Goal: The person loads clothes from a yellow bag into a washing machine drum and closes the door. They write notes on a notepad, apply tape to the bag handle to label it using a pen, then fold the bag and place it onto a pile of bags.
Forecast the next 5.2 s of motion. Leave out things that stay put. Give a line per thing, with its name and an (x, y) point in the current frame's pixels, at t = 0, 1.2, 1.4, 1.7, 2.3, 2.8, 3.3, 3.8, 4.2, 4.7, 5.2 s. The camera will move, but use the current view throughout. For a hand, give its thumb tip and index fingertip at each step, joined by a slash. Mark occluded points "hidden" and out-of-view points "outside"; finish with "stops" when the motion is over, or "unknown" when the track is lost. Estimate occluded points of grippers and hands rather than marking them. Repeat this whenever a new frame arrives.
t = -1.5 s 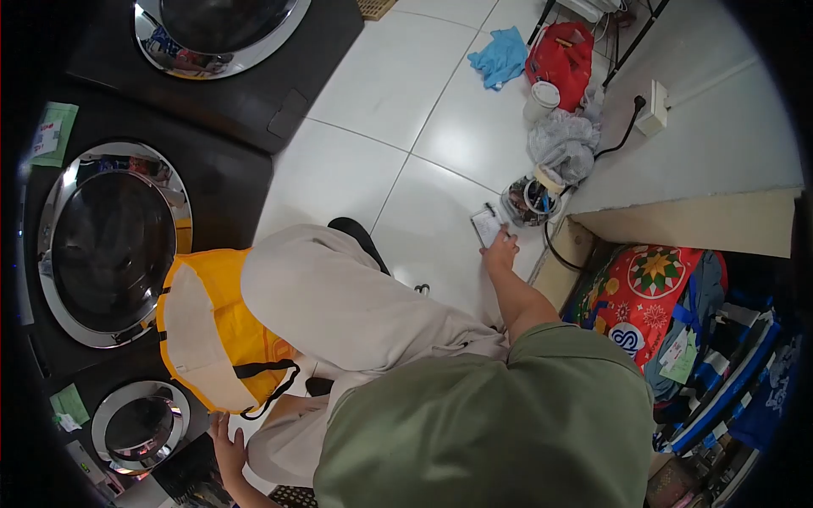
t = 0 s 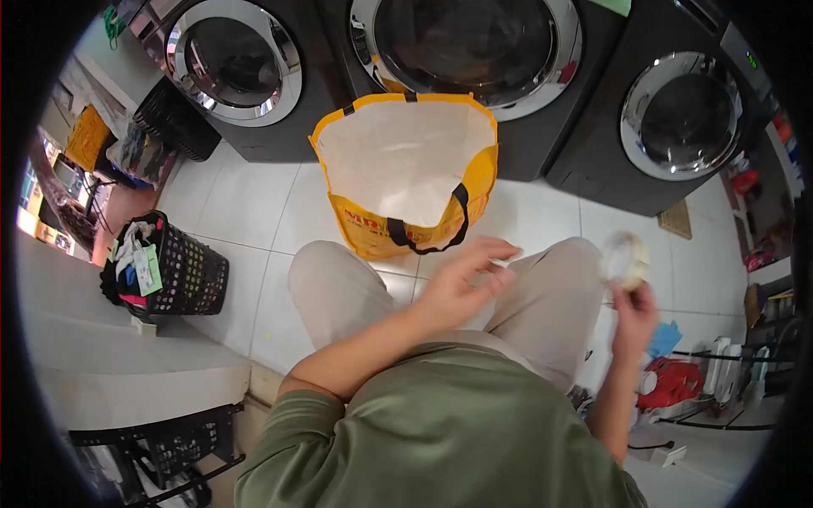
roll of masking tape: (624, 260) (427, 291) (436, 243) (440, 238) (424, 246) (342, 259) (328, 268) (313, 278) (316, 285) stops
strip of masking tape: hidden hidden hidden hidden (474, 218) (473, 219) (472, 220) (471, 221) (486, 217) (524, 234) (440, 213)
left hand: (495, 268)/(503, 249) (422, 252)/(433, 238) (444, 272)/(414, 222) (454, 272)/(433, 222) (447, 249)/(448, 236) (394, 268)/(387, 266) (368, 274)/(372, 258) (352, 311)/(339, 264) (399, 247)/(417, 244) (437, 193)/(431, 192) (410, 174)/(415, 182)
right hand: (616, 293)/(619, 285) (455, 258)/(453, 252) (461, 224)/(464, 222) (470, 224)/(474, 220) (497, 203)/(499, 197) (409, 273)/(397, 241) (424, 285)/(420, 279) (462, 234)/(460, 196) (472, 254)/(481, 187) (500, 302)/(529, 197) (445, 235)/(449, 182)

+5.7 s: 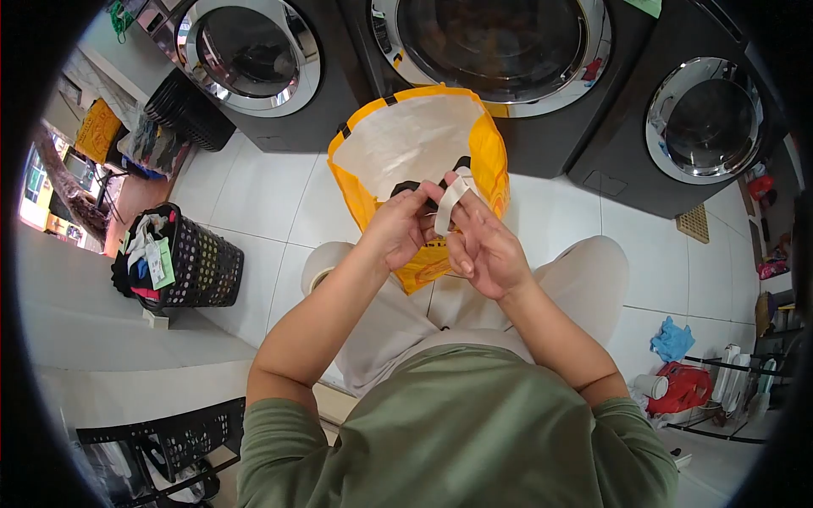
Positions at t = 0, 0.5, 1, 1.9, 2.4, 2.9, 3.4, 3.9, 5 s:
yellow tote bag with black handles: (418, 178) (415, 178) (415, 180) (413, 178) (405, 178) (402, 177) (407, 178) (443, 185) (451, 184)
strip of masking tape: (447, 206) (454, 199) (461, 207) (463, 224) (446, 242) (461, 217) (478, 211) (540, 245) (543, 248)
left hand: (424, 184)/(437, 192) (447, 210)/(445, 209) (448, 223)/(440, 213) (449, 234)/(448, 218) (441, 197)/(437, 210) (451, 220)/(443, 213) (472, 218)/(463, 204) (523, 274)/(537, 260) (534, 294)/(546, 271)
right hand: (473, 209)/(448, 178) (471, 206)/(451, 183) (482, 205)/(471, 188) (475, 216)/(477, 198) (459, 246)/(459, 222) (463, 228)/(466, 203) (524, 175)/(536, 151) (586, 223)/(581, 193) (549, 256)/(554, 250)

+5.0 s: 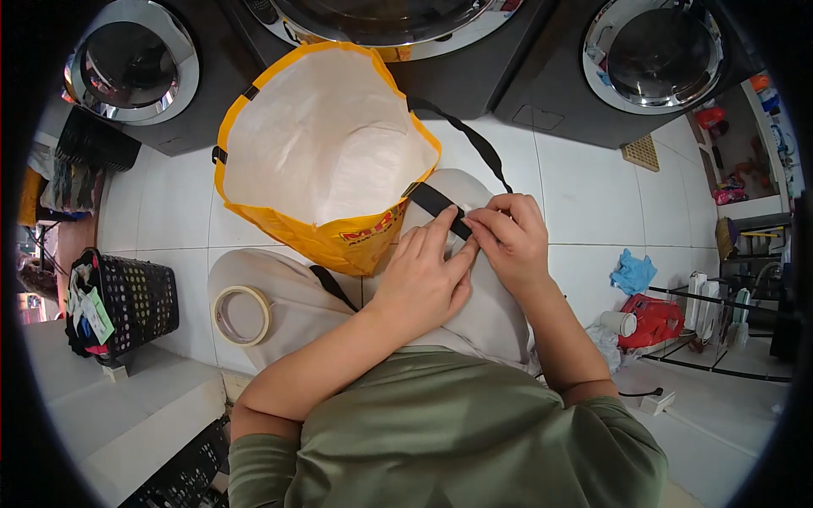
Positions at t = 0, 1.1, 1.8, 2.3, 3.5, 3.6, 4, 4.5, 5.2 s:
left hand: (461, 274)/(472, 243) (423, 234)/(443, 217) (442, 238)/(450, 224) (443, 248)/(446, 222) (442, 241)/(437, 248) (436, 230)/(433, 225) (451, 220)/(448, 215) stops
right hand: (473, 224)/(479, 216) (473, 246)/(465, 220) (467, 250)/(474, 223) (475, 235)/(480, 221) (466, 254)/(467, 244) (466, 250)/(470, 240) (472, 229)/(477, 221) (476, 220)/(482, 219) (475, 216)/(487, 219)

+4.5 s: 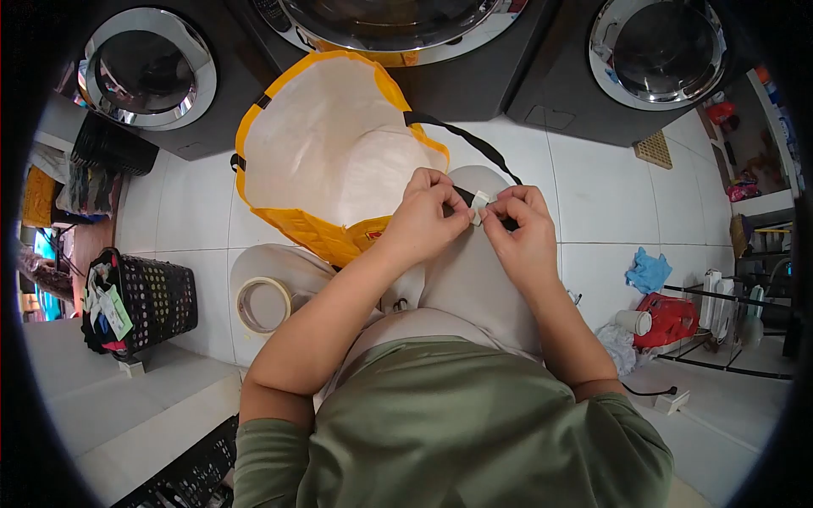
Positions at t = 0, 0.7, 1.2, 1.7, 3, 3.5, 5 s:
yellow tote bag with black handles: (340, 157) (339, 159) (344, 159) (350, 151) (384, 154) (352, 155) (391, 155)
strip of masking tape: (479, 206) (480, 204) (473, 194) (465, 183) (472, 184) hidden (504, 215)
black marker pen: hidden hidden hidden hidden hidden (508, 179) (552, 242)
left hand: (469, 216)/(458, 210) (467, 217)/(458, 210) (478, 213)/(479, 190) (464, 178)/(469, 186) (468, 186)/(459, 175) (484, 209)/(479, 202) (494, 188)/(509, 200)
right hand: (487, 215)/(493, 213) (486, 211)/(498, 214) (534, 185)/(537, 175) (480, 181)/(487, 183) (630, 323)/(633, 325) (528, 152)/(524, 169) (517, 228)/(529, 222)

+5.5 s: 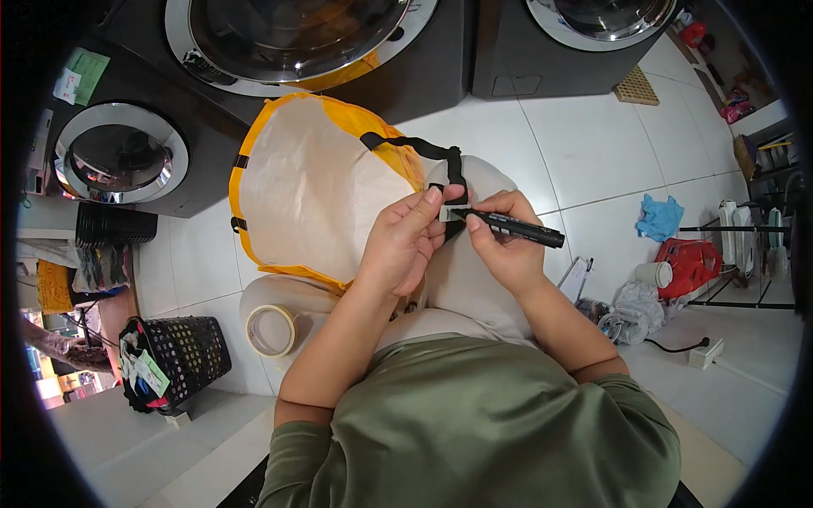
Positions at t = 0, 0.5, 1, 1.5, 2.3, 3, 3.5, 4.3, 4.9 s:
strip of masking tape: (452, 213) (450, 212) (450, 211) (449, 210) (446, 208) (445, 209) (433, 201) stops
left hand: (432, 191)/(457, 193) (429, 188)/(456, 191) (427, 186)/(456, 189) (421, 185)/(451, 188) (417, 184)/(449, 185) (413, 185)/(445, 186) (395, 181)/(433, 179) (403, 183)/(435, 180) (401, 184)/(437, 180)
right hand: (467, 222)/(478, 213) (469, 221)/(482, 214) (468, 217)/(481, 210) (468, 221)/(480, 213) (473, 215)/(486, 209) (479, 213)/(490, 206) (476, 210)/(482, 200) (475, 214)/(482, 206) (483, 205)/(491, 197)

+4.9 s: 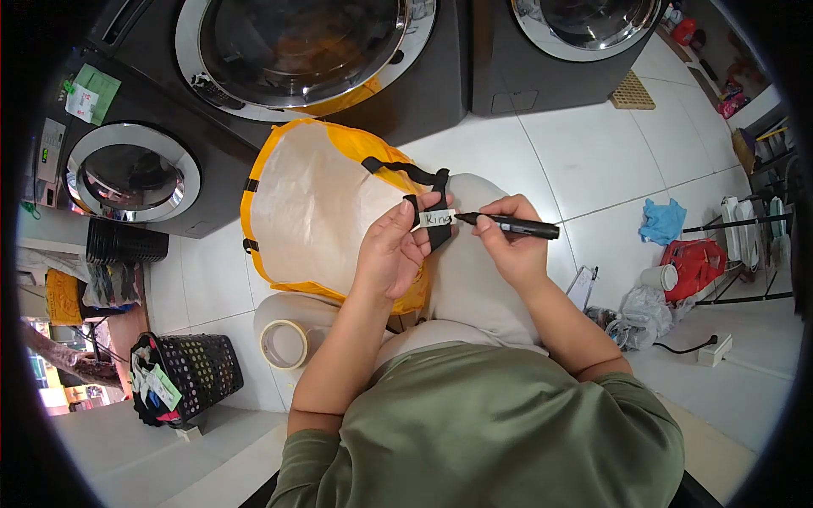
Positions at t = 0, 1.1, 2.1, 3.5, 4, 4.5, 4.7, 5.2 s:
yellow tote bag with black handles: (330, 215) (299, 248) (360, 242) (299, 237) (269, 280) (270, 285) (277, 289) (283, 279)
roll of masking tape: (283, 344) (283, 344) (659, 246) (613, 331) hidden hidden hidden hidden
strip of masking tape: (437, 218) hidden (367, 175) (217, 191) hidden hidden hidden hidden
black marker pen: (508, 225) (412, 210) (647, 265) hidden hidden hidden hidden hidden
left hand: (404, 202)/(437, 197) (393, 242)/(409, 233) (349, 277)/(339, 248) (234, 279)/(224, 266) (236, 321)/(239, 331) (274, 348)/(282, 355) (273, 351)/(277, 354) (291, 332)/(295, 340)
right hand: (480, 218)/(488, 210) (380, 239)/(387, 230) (648, 279)/(649, 273) (617, 329)/(619, 325) (589, 187)/(594, 169) (268, 214)/(279, 198) (292, 221)/(296, 220) (307, 214)/(312, 217)

